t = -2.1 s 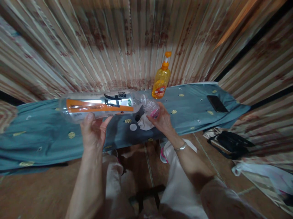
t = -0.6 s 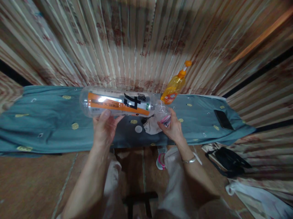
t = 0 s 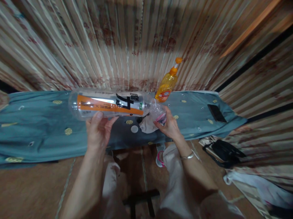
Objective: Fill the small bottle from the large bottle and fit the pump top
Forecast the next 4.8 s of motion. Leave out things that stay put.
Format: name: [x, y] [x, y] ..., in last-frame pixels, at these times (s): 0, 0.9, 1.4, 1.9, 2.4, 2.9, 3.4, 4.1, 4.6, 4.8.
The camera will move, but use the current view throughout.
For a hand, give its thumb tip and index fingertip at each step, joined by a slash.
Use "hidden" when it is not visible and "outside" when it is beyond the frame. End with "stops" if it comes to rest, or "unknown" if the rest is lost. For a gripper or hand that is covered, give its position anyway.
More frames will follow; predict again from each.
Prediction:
left hand: [103, 111]/[102, 113] [104, 111]/[104, 109] [104, 110]/[105, 110] [103, 111]/[103, 110] [102, 110]/[103, 109] [102, 109]/[102, 105] [101, 109]/[100, 103] [102, 108]/[101, 105] [106, 106]/[99, 99] [106, 105]/[99, 98]
right hand: [155, 122]/[162, 105] [152, 121]/[162, 107] [152, 120]/[163, 107] [151, 120]/[163, 108] stops

